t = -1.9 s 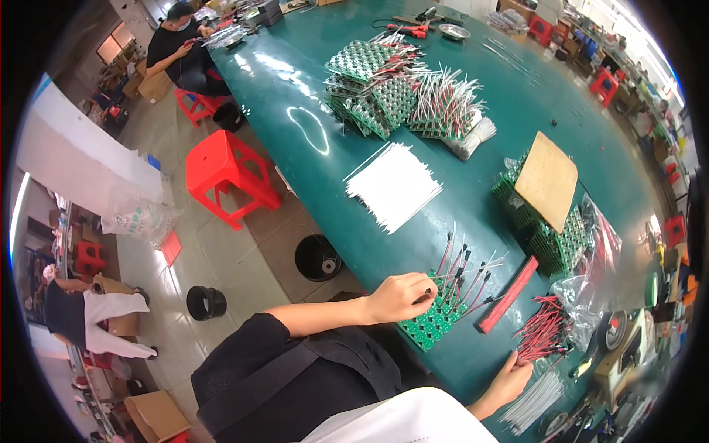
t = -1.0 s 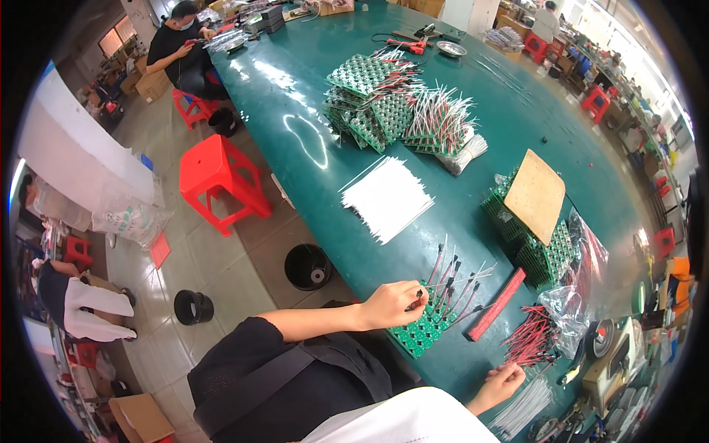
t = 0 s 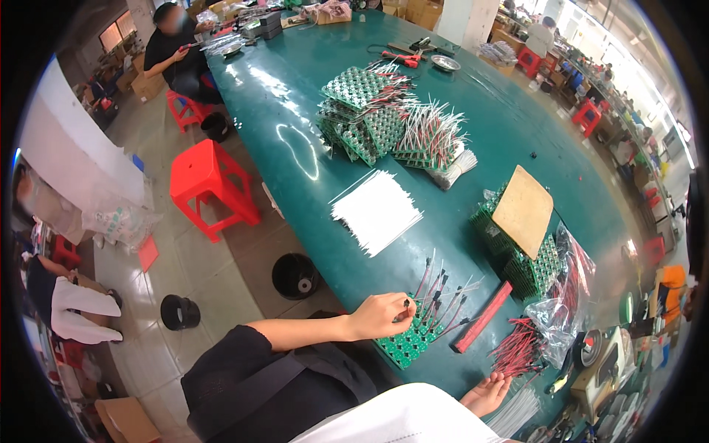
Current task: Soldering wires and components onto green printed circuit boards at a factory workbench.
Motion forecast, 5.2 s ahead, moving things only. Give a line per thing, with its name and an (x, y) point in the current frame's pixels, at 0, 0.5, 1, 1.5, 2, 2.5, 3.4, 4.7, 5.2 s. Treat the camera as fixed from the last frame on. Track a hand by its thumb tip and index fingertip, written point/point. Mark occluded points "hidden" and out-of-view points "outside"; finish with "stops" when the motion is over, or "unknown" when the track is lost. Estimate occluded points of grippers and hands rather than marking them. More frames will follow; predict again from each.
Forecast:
red and black connector wire: (402, 311) (402, 310) (396, 309) (392, 309) (416, 304) (416, 304) (416, 304) hidden hidden
red and black connector wire: hidden hidden hidden (521, 378) (482, 353) (395, 312) (400, 300) (422, 292) (416, 290)
left hand: (410, 316)/(407, 314) (410, 318)/(407, 316) (403, 318)/(404, 314) (402, 317)/(404, 314) (405, 318)/(407, 305) (390, 338)/(396, 331) (396, 310)/(399, 305) (394, 290)/(390, 279) (392, 285)/(387, 277)
right hand: (505, 381)/(512, 372) (507, 381)/(509, 372) (495, 385)/(496, 386) (502, 389)/(505, 380) (452, 370)/(456, 369) (396, 342)/(404, 339) (444, 360)/(448, 358) (443, 352)/(447, 356) (440, 351)/(446, 355)

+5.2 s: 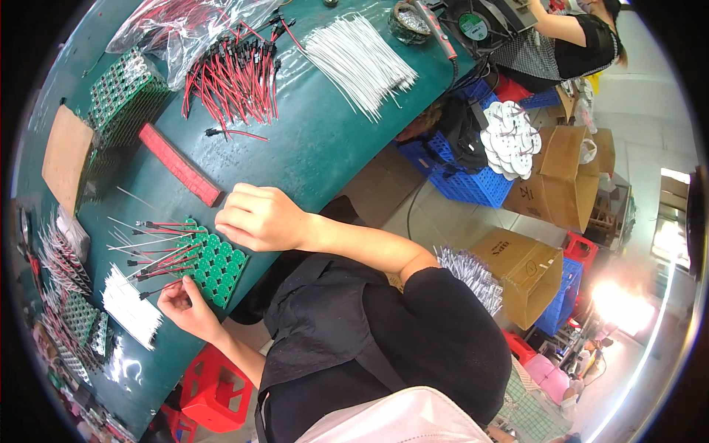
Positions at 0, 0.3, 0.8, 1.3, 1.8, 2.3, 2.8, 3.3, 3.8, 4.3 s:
left hand: (183, 279)/(177, 286) (183, 278)/(178, 288) (180, 295)/(179, 304) (176, 319)/(179, 329) (169, 321)/(172, 331) stops
right hand: (224, 227)/(225, 221) (223, 229)/(225, 223) (297, 203)/(304, 203) (469, 141)/(486, 139) (473, 133)/(476, 133) (487, 133)/(468, 128) (472, 134)/(483, 126) (468, 136)/(490, 126) (467, 138)/(488, 125) (473, 135)/(485, 126)

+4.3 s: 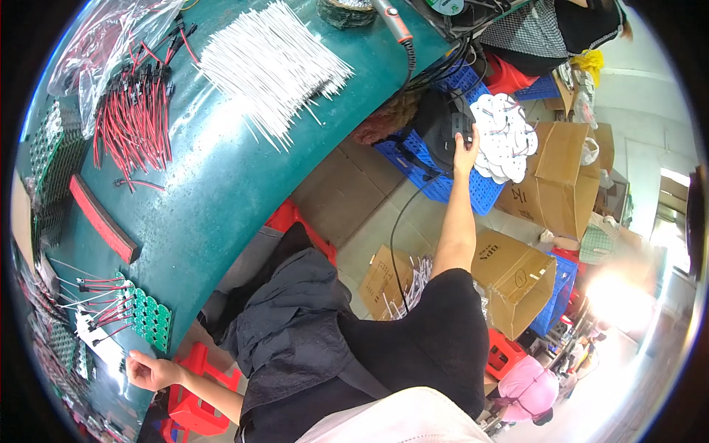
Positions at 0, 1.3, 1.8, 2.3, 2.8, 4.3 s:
red and black connector wire: (140, 183) (140, 183) (140, 183) (140, 183) (140, 183) (169, 158)
left hand: (129, 351)/(133, 359) (129, 351)/(133, 358) (132, 351)/(136, 358) (140, 342)/(146, 354) (181, 329)/(169, 330) (172, 312)/(165, 305)
right hand: (457, 133)/(472, 123) (447, 138)/(471, 130) (447, 143)/(466, 139) (474, 149)/(477, 130) (159, 184)/(151, 168) (161, 150)/(169, 146)

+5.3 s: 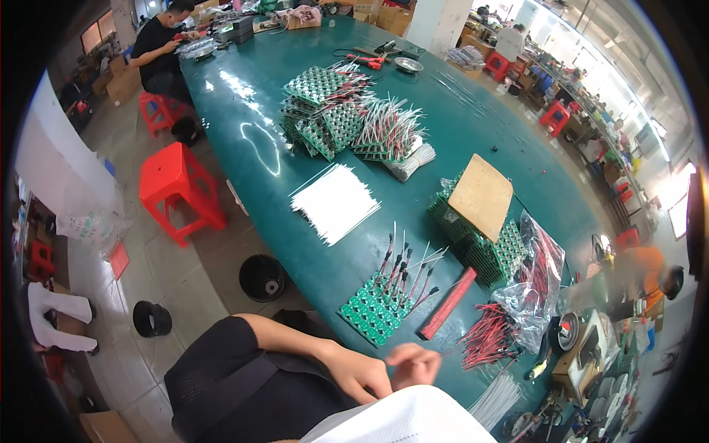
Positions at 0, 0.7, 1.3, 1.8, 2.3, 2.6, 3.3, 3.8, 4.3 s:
red and black connector wire: hidden (430, 343) (433, 345) (439, 347) (461, 352) (467, 334) stops
left hand: (377, 411)/(384, 413) (398, 414)/(384, 423) (400, 417)/(385, 425) (398, 421)/(386, 429) (374, 368)/(377, 368) (361, 342)/(382, 338) (367, 349)/(386, 343) (333, 210)/(333, 207) (336, 212)/(329, 207)
right hand: (421, 364)/(416, 359) (400, 360)/(397, 356) (402, 362)/(398, 359) (402, 363)/(400, 363) (443, 365)/(444, 365) (485, 398)/(486, 398) (485, 414)/(491, 413) (495, 415)/(499, 416) (499, 415)/(503, 417)

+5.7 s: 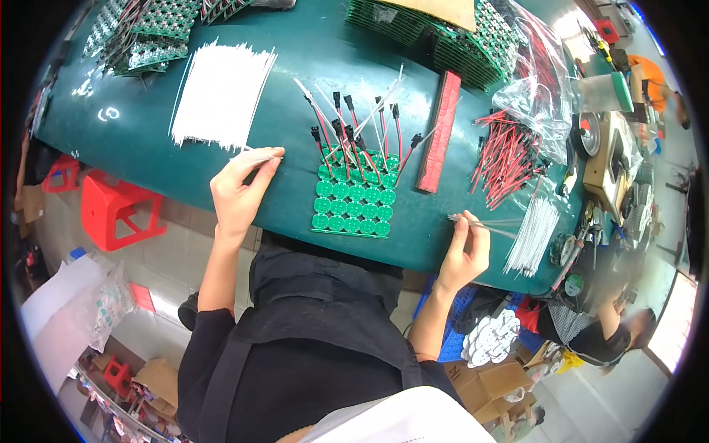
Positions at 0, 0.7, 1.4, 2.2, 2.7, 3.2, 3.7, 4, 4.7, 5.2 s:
small bunch of white wires: (260, 152) (295, 160) (309, 164) (304, 165) (315, 170) (335, 172) (317, 159) (324, 172) (341, 172) (332, 175)
small bunch of grey wires: (487, 225) (382, 175) (366, 171) (378, 177) (420, 194) (396, 177) (395, 175) (392, 169) (422, 187) (412, 185)
left hand: (273, 160)/(275, 150) (315, 179)/(315, 167) (317, 177)/(317, 164) (327, 182)/(325, 171) (331, 182)/(329, 173) (336, 180)/(342, 155) (336, 184)/(335, 163) (344, 184)/(341, 174) (348, 183)/(349, 168) (354, 186)/(353, 167)
right hand: (462, 219)/(464, 214) (343, 181)/(349, 175) (338, 180)/(343, 168) (353, 180)/(359, 172) (379, 186)/(384, 175) (370, 183)/(378, 178) (368, 182)/(376, 177) (366, 182)/(374, 174) (389, 186)/(398, 181) (384, 185)/(393, 182)

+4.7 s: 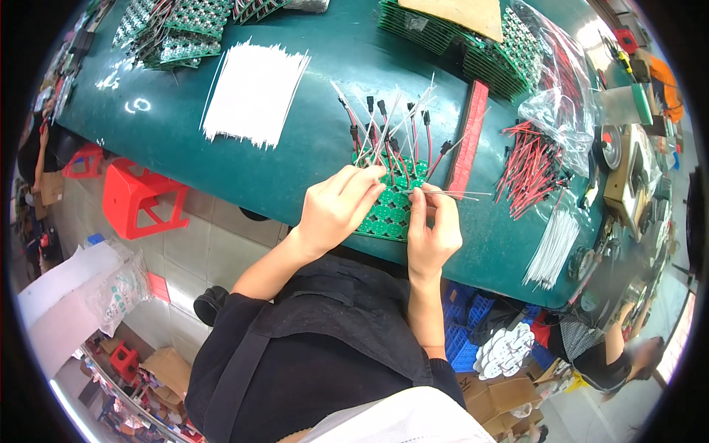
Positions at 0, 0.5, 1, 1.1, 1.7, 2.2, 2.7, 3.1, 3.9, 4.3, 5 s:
red and black connector wire: hidden hidden hidden hidden hidden hidden hidden hidden (502, 172) (500, 175) (382, 207)
small bunch of white wires: (371, 175) (362, 177) (372, 184) (372, 184) (373, 183) (386, 184) (399, 185) (401, 187) hidden hidden hidden
small bunch of grey wires: (449, 194) (439, 191) (439, 191) (438, 191) (428, 179) (455, 174) (459, 175) (461, 175) hidden hidden hidden
left hand: (377, 186)/(379, 171) (383, 189)/(383, 170) (391, 191)/(387, 182) (391, 191)/(387, 182) (390, 190)/(387, 180) (398, 187)/(403, 155) (408, 193)/(404, 181) (407, 191)/(403, 183) (401, 203)/(416, 184) (402, 240)/(412, 231) (407, 227)/(411, 218)
right hand: (417, 191)/(426, 187) (412, 190)/(420, 188) (412, 190)/(420, 187) (413, 190)/(420, 187) (410, 188)/(418, 178) (427, 190)/(437, 184) (424, 192)/(433, 186) (422, 192)/(432, 186) (493, 199)/(503, 197) (496, 205)/(501, 211) (431, 221)/(442, 220)

